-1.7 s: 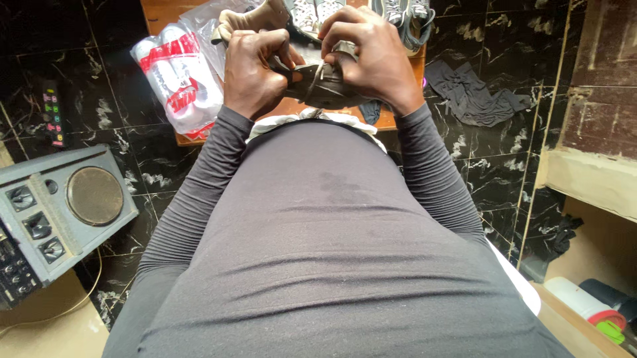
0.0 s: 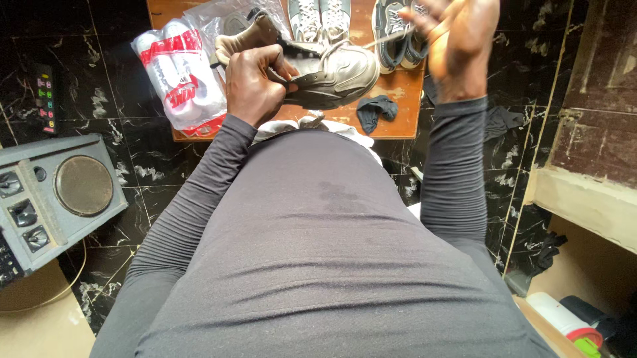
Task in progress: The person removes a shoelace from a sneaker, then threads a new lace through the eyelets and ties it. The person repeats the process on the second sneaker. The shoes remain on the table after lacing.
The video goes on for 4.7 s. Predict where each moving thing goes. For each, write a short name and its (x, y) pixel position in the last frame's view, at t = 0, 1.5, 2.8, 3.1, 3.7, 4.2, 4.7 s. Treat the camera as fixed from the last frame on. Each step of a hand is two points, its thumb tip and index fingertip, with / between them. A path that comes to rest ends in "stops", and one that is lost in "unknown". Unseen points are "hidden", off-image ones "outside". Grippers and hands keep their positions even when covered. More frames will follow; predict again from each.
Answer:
brown shoelace: (366, 44) (342, 58) (336, 62) stops
left hand: (280, 74)/(284, 79) (290, 74)/(286, 75) (294, 75)/(290, 76) stops
right hand: outside (353, 75)/(358, 69) (346, 76)/(347, 78) (343, 84)/(348, 80) (339, 82)/(345, 78) (339, 77)/(345, 79) (338, 83)/(346, 79)

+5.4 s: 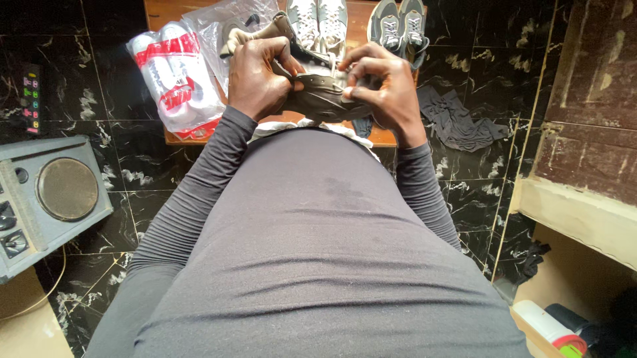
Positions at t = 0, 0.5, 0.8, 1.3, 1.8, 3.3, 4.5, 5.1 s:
right hand: (344, 86)/(351, 87) (347, 83)/(347, 83) (341, 92)/(346, 94) (341, 88)/(339, 81) (349, 84)/(350, 85) (338, 91)/(345, 89) stops

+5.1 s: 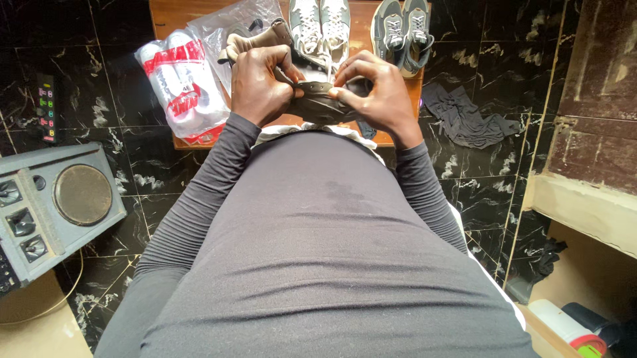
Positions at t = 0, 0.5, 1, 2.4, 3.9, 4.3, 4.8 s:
beige sneaker: (313, 87) (312, 86) (313, 88) (312, 86) (310, 89) (309, 88) (298, 84)
brown shoelace: (330, 72) (330, 70) (330, 71) (330, 69) (332, 79) (347, 66) (396, 90)
left hand: (297, 85)/(288, 81) (297, 85)/(290, 80) (298, 85)/(291, 81) (294, 82)/(290, 79) (294, 84)/(288, 82) (287, 84)/(286, 84) (273, 94)/(271, 94)
right hand: (337, 92)/(342, 91) (335, 89)/(341, 90) (334, 92)/(343, 89) (336, 91)/(341, 90) (331, 100)/(341, 89) (376, 57)/(372, 63) (466, 70)/(468, 61)

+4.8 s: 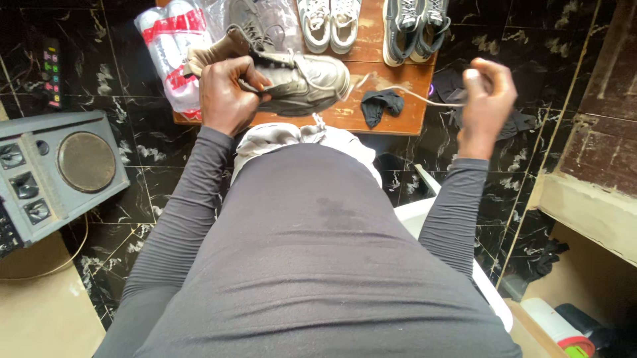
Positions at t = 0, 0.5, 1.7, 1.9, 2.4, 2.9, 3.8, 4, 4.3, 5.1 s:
beige sneaker: (284, 80) (303, 98) (279, 82) (277, 77) (275, 68) (271, 64) (280, 68) (281, 69) (286, 62) (284, 71)
brown shoelace: (393, 87) (320, 79) (305, 63) (299, 62) (296, 52) (290, 48) (302, 57) (303, 58) (320, 39) (308, 54)
left hand: (257, 89)/(254, 89) (275, 100)/(273, 107) (256, 86)/(265, 86) (254, 81)/(262, 81) (250, 71)/(257, 69) (252, 66)/(259, 65) (252, 67)/(265, 65) stops
right hand: (471, 70)/(473, 60) (336, 89)/(334, 89) (323, 55)/(314, 54) (313, 65)/(315, 62) (315, 55)/(315, 52) (300, 55)/(300, 50) (310, 57)/(311, 49) (313, 59)/(315, 50) (336, 29)/(340, 26) (315, 48)/(319, 45)

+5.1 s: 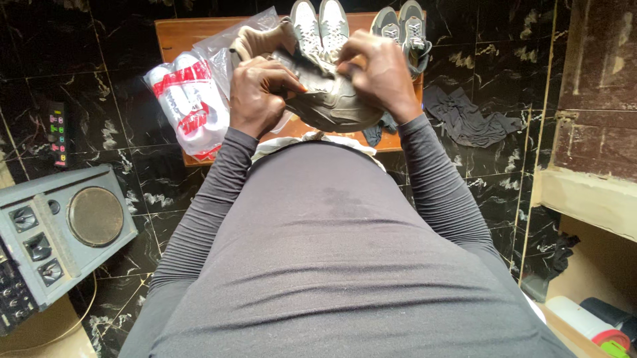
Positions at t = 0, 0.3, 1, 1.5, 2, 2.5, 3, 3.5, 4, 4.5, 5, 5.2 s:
brown shoelace: (333, 72) (333, 67) (330, 66) (328, 74) (333, 69) (325, 74) (318, 73) (320, 73) (326, 65) (328, 65) (325, 70) (328, 78)
left hand: (288, 88)/(303, 84) (287, 88)/(301, 83) (281, 85)/(296, 81) (280, 86)/(296, 83) (285, 91)/(296, 87) (284, 89)/(294, 89) (280, 92)/(289, 89) (279, 91)/(290, 88) stops
right hand: (339, 66)/(343, 63) (345, 65)/(336, 61) (337, 68)/(340, 64) (336, 71)/(331, 67) (350, 53)/(346, 53) (339, 71)/(338, 71) (329, 73)/(329, 70) (331, 74)/(332, 69) (343, 65)/(335, 59) (339, 67)/(338, 62) (340, 69)/(339, 64) (333, 76)/(335, 70)

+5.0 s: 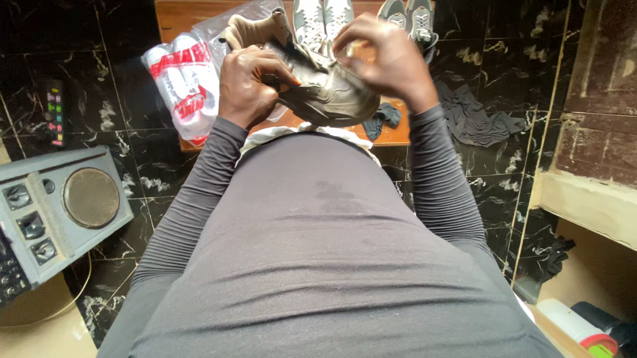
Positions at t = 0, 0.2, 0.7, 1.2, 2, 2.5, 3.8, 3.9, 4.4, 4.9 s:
beige sneaker: (311, 80) (312, 83) (308, 84) (308, 80) (314, 81) (312, 88) (306, 88) (321, 88) (355, 103) (359, 107)
brown shoelace: (330, 58) (333, 67) (329, 67) (329, 60) (350, 53) (336, 74) (350, 68) stops
left hand: (284, 83)/(296, 78) (283, 84)/(297, 79) (284, 84)/(296, 79) (281, 82)/(294, 76) (284, 85)/(298, 79) (287, 84)/(299, 81) (307, 103)/(306, 94) (325, 105)/(322, 97) (362, 112)/(362, 111) (311, 137)/(305, 135)
right hand: (346, 58)/(345, 52) (338, 65)/(341, 58) (340, 69)/(341, 66) (335, 63)/(335, 56) (369, 31)/(375, 35) (341, 63)/(343, 63) (339, 138)/(348, 124) (328, 144)/(351, 117) (362, 127)/(361, 126) (361, 116)/(354, 116)

